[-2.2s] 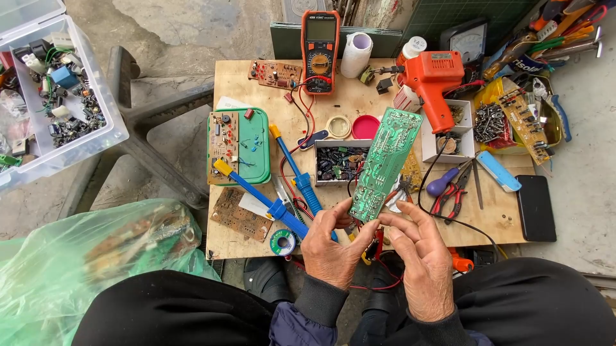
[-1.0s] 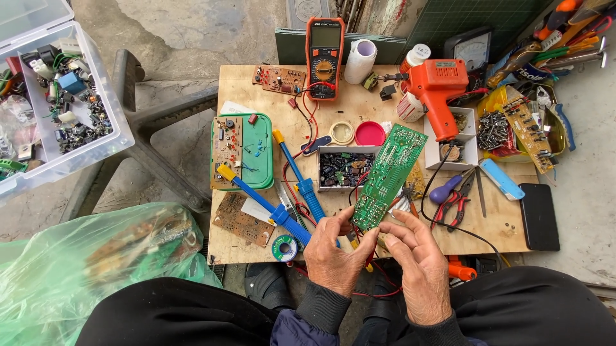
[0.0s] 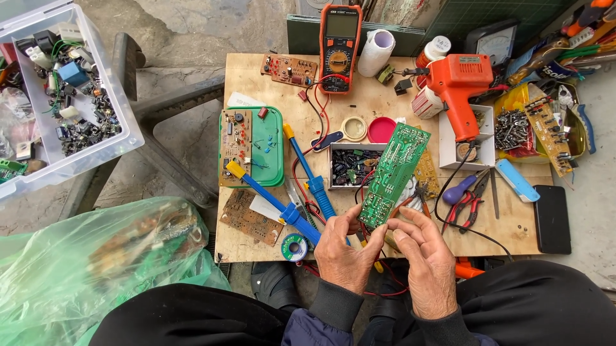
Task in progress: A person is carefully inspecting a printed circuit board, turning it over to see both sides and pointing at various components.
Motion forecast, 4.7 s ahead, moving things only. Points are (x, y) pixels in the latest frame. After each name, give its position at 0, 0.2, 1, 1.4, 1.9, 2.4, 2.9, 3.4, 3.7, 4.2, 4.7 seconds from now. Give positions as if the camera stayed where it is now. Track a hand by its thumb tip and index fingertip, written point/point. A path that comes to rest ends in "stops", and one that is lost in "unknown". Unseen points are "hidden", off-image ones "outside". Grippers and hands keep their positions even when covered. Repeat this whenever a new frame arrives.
long green and brown circuit board: (394, 176) (395, 176) (394, 177) (398, 179) (397, 179) (402, 181) (396, 179) (398, 175) (404, 180) (420, 189) (413, 188)
left hand: (380, 227)/(358, 207) (382, 226)/(360, 207) (380, 225)/(360, 206) (384, 227)/(363, 207) (382, 227)/(362, 207) (382, 229)/(365, 208) (379, 228)/(360, 208) (378, 227)/(382, 215) (388, 232)/(379, 215) (396, 241)/(370, 212) (392, 242)/(367, 216)
right hand: (399, 233)/(401, 211) (400, 232)/(401, 210) (398, 234)/(399, 213) (401, 237)/(402, 214) (400, 236)/(401, 215) (404, 235)/(401, 216) (412, 233)/(407, 213) (411, 189)/(410, 168) (399, 196)/(412, 172) (409, 200)/(410, 187) (414, 201)/(414, 204)

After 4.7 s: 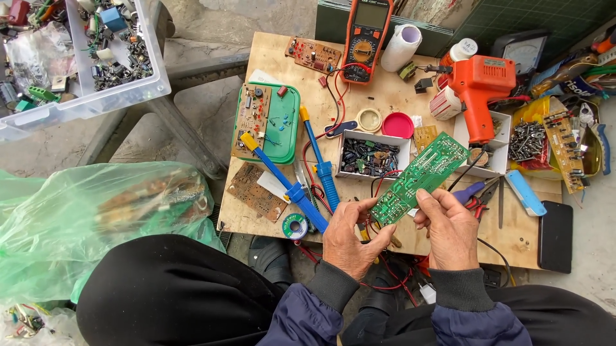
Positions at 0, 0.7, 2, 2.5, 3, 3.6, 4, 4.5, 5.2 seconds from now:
long green and brown circuit board: (420, 179) (413, 181) (413, 182) (411, 181) (406, 184) (406, 184) (405, 184) (401, 186) (402, 181)
left hand: (391, 228)/(371, 200) (381, 220)/(372, 206) (372, 214)/(371, 206) (379, 214)/(373, 211) (378, 216)/(371, 215) (376, 216)/(369, 215) (377, 213)/(369, 215) (379, 212)/(367, 219) (386, 221)/(370, 208)
right hand: (418, 193)/(418, 196) (413, 195)/(415, 190) (415, 195)/(416, 190) (411, 197)/(414, 189) (410, 197)/(413, 190) (409, 197)/(413, 190) (407, 198)/(411, 191) (404, 199)/(408, 193) (407, 195)/(411, 186)

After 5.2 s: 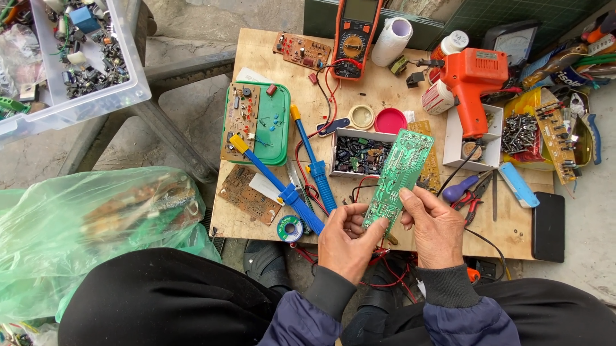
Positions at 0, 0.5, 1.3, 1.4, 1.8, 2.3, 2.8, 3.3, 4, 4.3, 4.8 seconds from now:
long green and brown circuit board: (398, 180) (402, 179) (393, 177) (396, 178) (398, 177) (400, 178) (399, 173) (390, 170) (387, 177) stops
left hand: (383, 222)/(366, 208) (388, 228)/(369, 201) (386, 222)/(366, 200) (386, 222)/(368, 201) (385, 221)/(369, 200) (382, 221)/(367, 197) (377, 217)/(377, 203) (371, 214)/(375, 202) (360, 212)/(367, 205) stops
right hand: (403, 193)/(406, 184) (404, 192)/(400, 192) (393, 212)/(399, 185) (393, 213)/(397, 186) (395, 212)/(407, 187) (399, 210)/(410, 187) (406, 207)/(405, 184) (403, 210)/(400, 186) (413, 207)/(410, 190) stops

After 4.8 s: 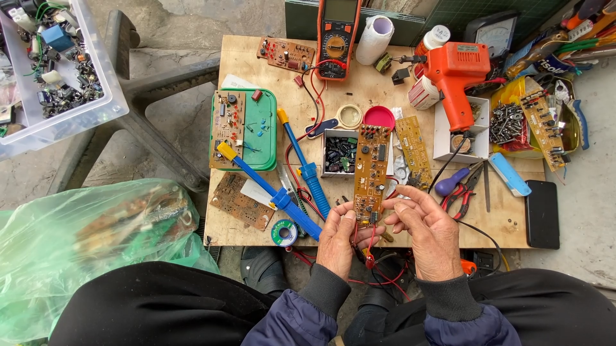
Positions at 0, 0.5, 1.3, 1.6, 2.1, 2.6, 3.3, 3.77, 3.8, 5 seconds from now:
left hand: (350, 212)/(357, 205) (352, 213)/(359, 207) (358, 215)/(364, 208) (362, 216)/(366, 204) (364, 214)/(368, 205) (364, 214)/(366, 206) (363, 214)/(365, 207) (363, 214)/(365, 204) (363, 214)/(365, 204) (358, 219)/(359, 207)
right hand: (398, 205)/(395, 190) (396, 208)/(392, 192) (393, 206)/(391, 192) (394, 206)/(392, 189) (394, 202)/(391, 187) (392, 200)/(388, 189) (391, 199)/(389, 188) (392, 198)/(388, 186) (392, 199)/(388, 186) (385, 204)/(382, 191)

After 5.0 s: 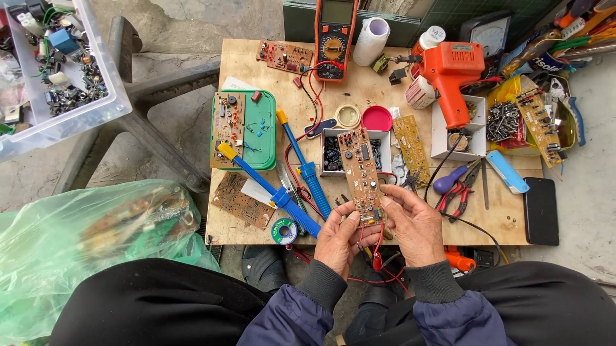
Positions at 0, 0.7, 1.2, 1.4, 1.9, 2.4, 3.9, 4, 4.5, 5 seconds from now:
long green and brown circuit board: (361, 176) (363, 177) (363, 177) (364, 176) (348, 172) (342, 169) stops
left hand: (357, 216)/(358, 205) (357, 216)/(358, 205) (356, 215)/(357, 204) (356, 215)/(357, 204) (348, 211)/(346, 199) stops
right hand: (383, 200)/(380, 188) (385, 203)/(384, 190) (384, 203)/(384, 190) (385, 203)/(385, 191) (374, 209)/(373, 194) (376, 214)/(366, 200) (377, 212)/(368, 198) (377, 212)/(368, 199) (377, 212)/(367, 199) (372, 213)/(367, 199)

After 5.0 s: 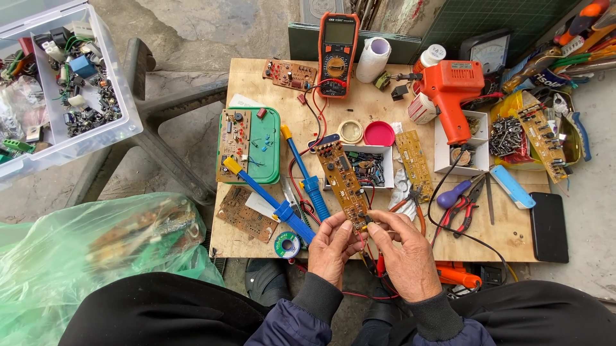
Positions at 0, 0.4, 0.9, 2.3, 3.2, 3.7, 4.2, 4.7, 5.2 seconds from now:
left hand: (349, 225)/(346, 215) (350, 223)/(346, 215) (347, 218)/(341, 209) stops
right hand: (373, 229)/(368, 214) (360, 238)/(359, 216) (365, 230)/(365, 216) (378, 216)/(376, 207) (376, 219)/(375, 210) (377, 219)/(374, 210) (380, 221)/(375, 210) (378, 223)/(374, 209) (381, 217)/(373, 208)

